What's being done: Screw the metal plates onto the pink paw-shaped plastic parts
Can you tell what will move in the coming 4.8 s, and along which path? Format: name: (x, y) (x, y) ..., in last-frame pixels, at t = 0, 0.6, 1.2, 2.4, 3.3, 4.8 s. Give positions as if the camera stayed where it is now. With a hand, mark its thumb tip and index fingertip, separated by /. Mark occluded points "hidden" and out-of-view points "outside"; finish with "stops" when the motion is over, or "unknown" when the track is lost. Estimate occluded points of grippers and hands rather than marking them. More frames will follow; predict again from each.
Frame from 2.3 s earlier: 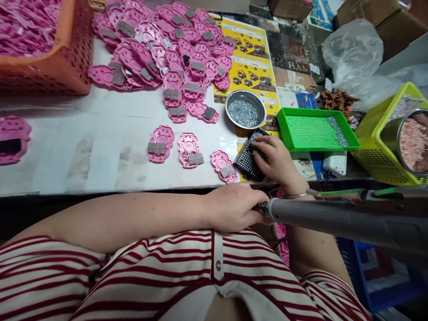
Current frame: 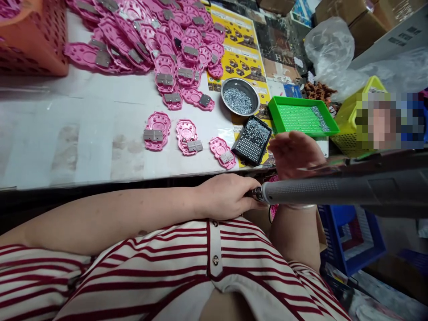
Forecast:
grey electric screwdriver: (344, 187) (332, 171) (321, 161) (298, 156) (289, 148) (295, 143)
left hand: (263, 203)/(260, 200) (234, 171)/(225, 150) (222, 169)/(225, 164) (222, 163)/(225, 157) (227, 159)/(223, 157) (223, 157)/(224, 155)

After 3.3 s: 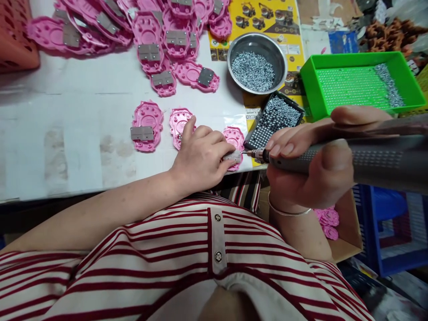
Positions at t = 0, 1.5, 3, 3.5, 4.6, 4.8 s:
grey electric screwdriver: (344, 159) (367, 159) (358, 136) hidden (405, 180) (391, 189)
left hand: (236, 157)/(232, 154) (233, 154)/(234, 150) (231, 154)/(231, 153) (229, 153)/(230, 155) (231, 165)/(230, 151) (230, 165)/(230, 149)

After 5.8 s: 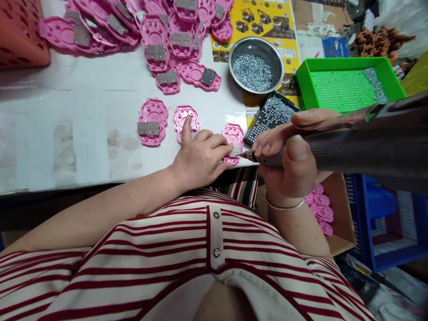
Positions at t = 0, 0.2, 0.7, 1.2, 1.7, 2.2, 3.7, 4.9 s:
grey electric screwdriver: (344, 149) (340, 146) (338, 144) (334, 140) (350, 142) (395, 152) (328, 142) (344, 148)
left hand: (232, 159)/(234, 148) (232, 159)/(233, 148) (231, 159)/(234, 148) (233, 160)/(233, 149) (233, 159)/(233, 149) (233, 163)/(231, 151) (230, 155)/(234, 124) (237, 157)/(238, 142)

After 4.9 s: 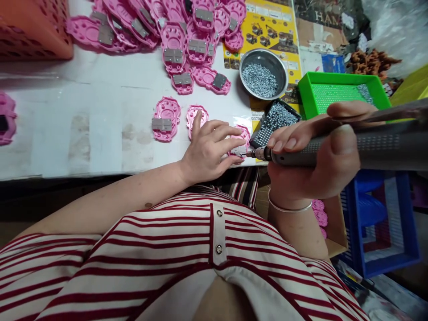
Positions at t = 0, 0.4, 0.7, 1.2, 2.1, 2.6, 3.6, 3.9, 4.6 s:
grey electric screwdriver: (344, 147) (346, 152) (344, 153) (347, 155) (341, 145) (327, 118) (321, 102) (321, 90) (349, 142)
left hand: (243, 157)/(244, 144) (241, 156)/(239, 159) (241, 154)/(237, 158) (241, 156)/(239, 159) (239, 157)/(233, 158) (240, 159)/(236, 160) (239, 157)/(232, 163) (239, 158)/(233, 163) (236, 151)/(232, 156)
right hand: (331, 129)/(332, 113) (343, 137)/(346, 115) (348, 137)/(346, 115) (353, 140)/(353, 118) (331, 126)/(324, 115) (284, 113)/(287, 96) (267, 101)/(268, 93) (257, 92)/(258, 90) (350, 119)/(345, 110)

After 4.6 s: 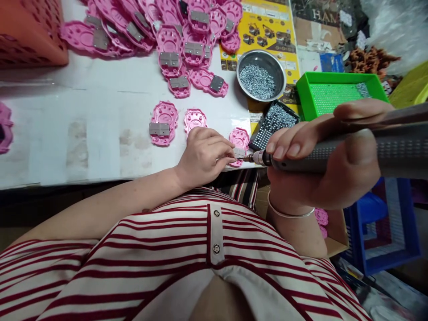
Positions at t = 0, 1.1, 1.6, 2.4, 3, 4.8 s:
grey electric screwdriver: (344, 152) (355, 162) (352, 173) (348, 184) (356, 184) (350, 165)
pink paw-shaped part with metal plate: (239, 146) (239, 146) (232, 125) hidden hidden hidden
pink paw-shaped part with metal plate: (195, 124) (195, 124) (195, 124) (212, 134) (230, 139) (239, 146)
pink paw-shaped part with metal plate: (163, 123) (163, 123) (163, 123) (187, 119) (206, 122) (206, 122)
left hand: (235, 154)/(231, 158) (243, 166)/(237, 157) (237, 139)/(242, 109) (215, 152)/(216, 131) (226, 153)/(229, 143) (228, 152)/(232, 149)
right hand: (345, 129)/(340, 120) (334, 134)/(319, 119) unknown

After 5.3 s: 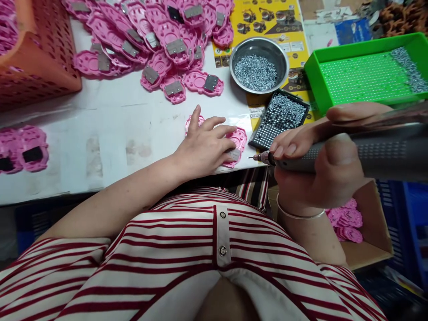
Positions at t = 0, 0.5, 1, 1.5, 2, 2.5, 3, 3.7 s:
grey electric screwdriver: (348, 153) (342, 135) (339, 126) (332, 122) (341, 107) (368, 128) (381, 132) hidden
left hand: (229, 152)/(234, 151) (232, 153)/(233, 152) (232, 153)/(235, 152) (232, 153)/(237, 154) (232, 151)/(236, 153) (232, 149)/(235, 150) (240, 158)/(252, 141) (247, 155)/(251, 150)
right hand: (326, 138)/(336, 109) (299, 121)/(307, 96) (286, 128)/(292, 99) (279, 124)/(286, 100) (271, 123)/(272, 101) (315, 120)/(325, 93) (319, 121)/(325, 87) unknown

